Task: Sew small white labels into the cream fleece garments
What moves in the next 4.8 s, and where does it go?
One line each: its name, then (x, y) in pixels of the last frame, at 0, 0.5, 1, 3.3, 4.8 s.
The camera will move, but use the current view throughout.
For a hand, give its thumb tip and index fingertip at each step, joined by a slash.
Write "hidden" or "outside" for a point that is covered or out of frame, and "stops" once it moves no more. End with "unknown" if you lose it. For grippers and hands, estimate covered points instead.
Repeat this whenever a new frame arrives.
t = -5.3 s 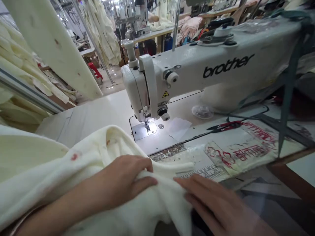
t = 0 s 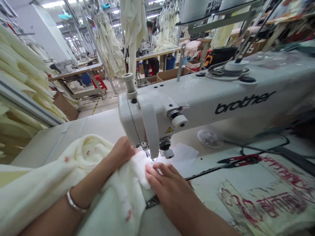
right hand: (156, 182)/(145, 174) (149, 190)/(140, 170) unknown

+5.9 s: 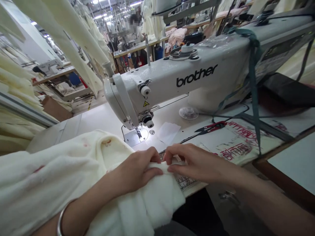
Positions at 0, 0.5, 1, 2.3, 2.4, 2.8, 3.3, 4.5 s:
cream fleece garment: (86, 177) (87, 174) (86, 172) (83, 166) (83, 166) (83, 168) (82, 170) (83, 162)
left hand: (160, 170)/(158, 164) (162, 164)/(157, 170) (159, 165)/(155, 167) (135, 136)/(135, 140) (135, 136)/(135, 139) (135, 133)/(135, 135) unknown

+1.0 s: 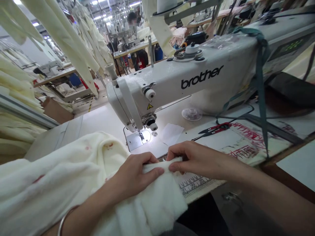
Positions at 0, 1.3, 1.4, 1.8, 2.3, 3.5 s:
cream fleece garment: (89, 177) (85, 169) (85, 170) (85, 171) (84, 173) (85, 165)
left hand: (163, 169)/(159, 171) (137, 138)/(137, 142) (137, 138)/(137, 141) (137, 135)/(137, 137) unknown

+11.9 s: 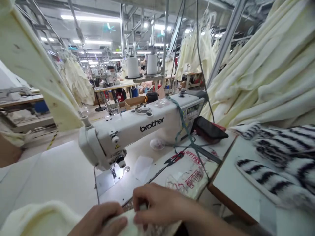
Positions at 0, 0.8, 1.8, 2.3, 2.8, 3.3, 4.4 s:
cream fleece garment: (54, 222) outside outside outside outside outside outside
left hand: (127, 219)/(123, 224) (129, 211)/(128, 216) unknown
right hand: (137, 224)/(139, 214) (136, 215)/(134, 197) (122, 173)/(123, 171) (123, 172)/(123, 169) (125, 163)/(124, 161) (127, 196)/(115, 199) (118, 202)/(112, 192)

